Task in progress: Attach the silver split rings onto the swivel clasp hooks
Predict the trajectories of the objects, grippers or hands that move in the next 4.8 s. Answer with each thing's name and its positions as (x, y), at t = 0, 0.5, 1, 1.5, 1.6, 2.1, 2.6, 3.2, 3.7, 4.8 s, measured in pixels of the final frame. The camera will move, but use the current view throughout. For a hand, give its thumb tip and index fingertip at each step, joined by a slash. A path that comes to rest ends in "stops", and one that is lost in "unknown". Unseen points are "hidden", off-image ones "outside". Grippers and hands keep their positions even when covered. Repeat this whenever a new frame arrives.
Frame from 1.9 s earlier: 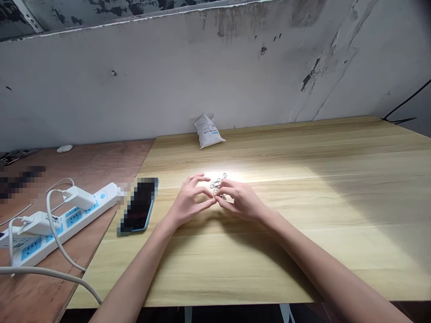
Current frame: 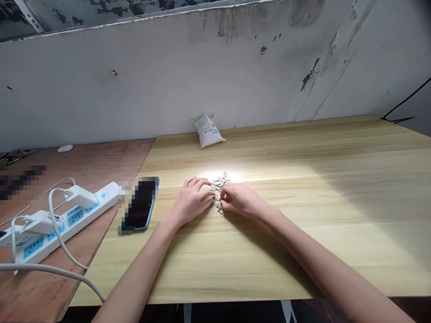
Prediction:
silver swivel clasp hook: hidden hidden (222, 192) (219, 192) (219, 192) (220, 190) (218, 195) (217, 194) (215, 186) (216, 189)
small silver split ring: hidden hidden hidden hidden hidden hidden (215, 197) (215, 195) (214, 186) (213, 188)
left hand: (213, 198)/(214, 197) (215, 196)/(216, 199) (214, 195)/(216, 193) (212, 190)/(215, 190) (212, 190)/(215, 190) (216, 197)/(216, 199) (215, 198)/(216, 201) (214, 198)/(215, 200) (212, 188)/(213, 188) (211, 189)/(214, 190)
right hand: (224, 201)/(224, 201) (226, 204)/(228, 204) (222, 191)/(225, 196) (220, 194)/(225, 202) (220, 193)/(226, 201) (221, 189)/(225, 196) (218, 194)/(218, 198) (218, 197)/(214, 196) (216, 189)/(216, 193) (214, 192)/(219, 201)

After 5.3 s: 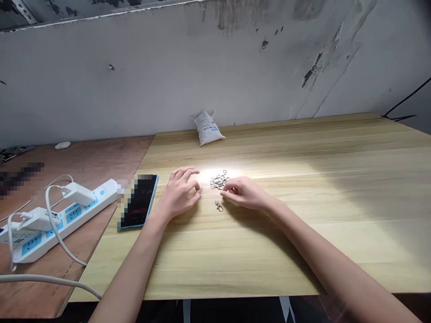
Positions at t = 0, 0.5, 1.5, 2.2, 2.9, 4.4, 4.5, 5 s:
silver swivel clasp hook: (222, 194) (227, 210) stops
silver swivel clasp hook: hidden (217, 186) (214, 185) (214, 190) (208, 195) hidden hidden hidden
left hand: (198, 190)/(199, 193) (212, 188)/(211, 188) (208, 188)/(209, 187) (205, 187)/(206, 189) (205, 189)/(205, 191) (210, 186)/(210, 186) stops
right hand: (222, 193)/(225, 198) (219, 189)/(221, 192) (215, 187)/(219, 191) (217, 190)/(218, 191) (214, 192)/(209, 197) (215, 185)/(217, 186) stops

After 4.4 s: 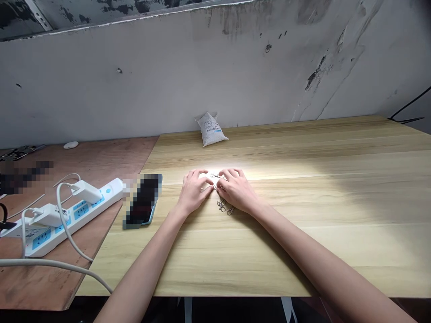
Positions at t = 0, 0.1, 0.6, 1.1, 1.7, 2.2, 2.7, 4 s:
silver swivel clasp hook: (216, 188) (216, 187) (215, 186) (215, 186) (217, 184) (215, 183) (213, 187) (207, 196)
left hand: (213, 186)/(213, 186) (212, 187)/(212, 188) (212, 187)/(212, 189) (211, 187)/(215, 186) (215, 186)/(215, 185) (211, 184)/(212, 186) (211, 183)/(211, 187) (205, 188)/(204, 190)
right hand: (218, 185)/(219, 186) (219, 186)/(219, 186) (218, 187)/(218, 188) (218, 186)/(218, 187) (219, 184)/(218, 186) (218, 185)/(219, 186) (215, 189)/(215, 184) (212, 199)/(208, 201)

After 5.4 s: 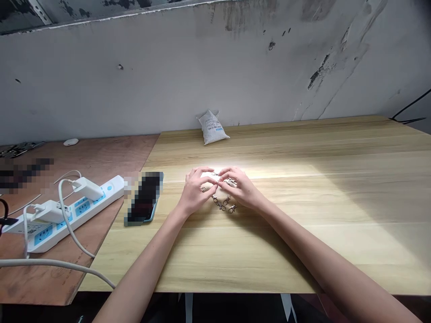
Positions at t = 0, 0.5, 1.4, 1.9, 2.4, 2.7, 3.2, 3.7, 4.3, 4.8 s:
silver swivel clasp hook: (219, 183) (219, 183) (215, 184) (219, 184) (213, 188) (210, 192) (208, 209) stops
silver swivel clasp hook: hidden hidden hidden hidden hidden hidden (217, 174) (214, 178) (219, 183) (219, 184)
left hand: (216, 185)/(218, 186) (216, 184)/(218, 184) (213, 184)/(213, 186) (213, 185)/(214, 188) (209, 189)/(209, 193) (207, 190)/(206, 193) (206, 188)/(207, 190) (209, 184)/(212, 181) (216, 184)/(216, 182) (216, 185)/(218, 188)
right hand: (219, 183)/(219, 185) (218, 181)/(218, 183) (218, 187)/(218, 183) (221, 185)/(222, 186) (223, 185)/(216, 190) (216, 196)/(208, 200) (217, 175)/(216, 173) (213, 180)/(214, 181) (219, 186)/(219, 186) (221, 186)/(221, 187)

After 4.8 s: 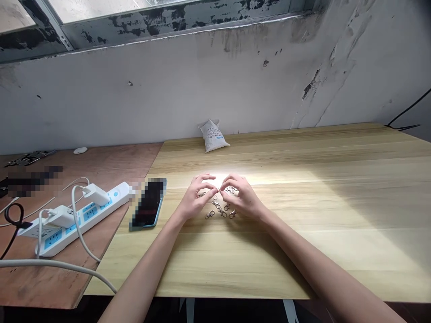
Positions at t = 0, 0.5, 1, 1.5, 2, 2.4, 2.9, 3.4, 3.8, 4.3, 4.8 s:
silver swivel clasp hook: (220, 190) (220, 191) (217, 191) (219, 187) (218, 187) (216, 189) (223, 200) stops
silver swivel clasp hook: hidden hidden hidden hidden hidden hidden (229, 182) (229, 183) (236, 180) (228, 184) (219, 187)
left hand: (217, 191)/(219, 194) (218, 195)/(219, 196) (214, 192)/(215, 195) (216, 193)/(218, 189) (214, 189)/(214, 190) (213, 192)/(214, 193) (203, 193)/(207, 196) (207, 193)/(210, 195) (207, 193)/(211, 195) (212, 193)/(215, 191) (214, 190)/(215, 189)
right hand: (222, 192)/(221, 193) (221, 190)/(221, 192) (219, 192)/(220, 194) (220, 188)/(219, 188) (221, 187)/(220, 188) (219, 189)/(216, 189) (230, 183)/(226, 180) (232, 183)/(233, 185) (238, 182)/(243, 186) (228, 178)/(228, 183) (221, 185)/(222, 186)

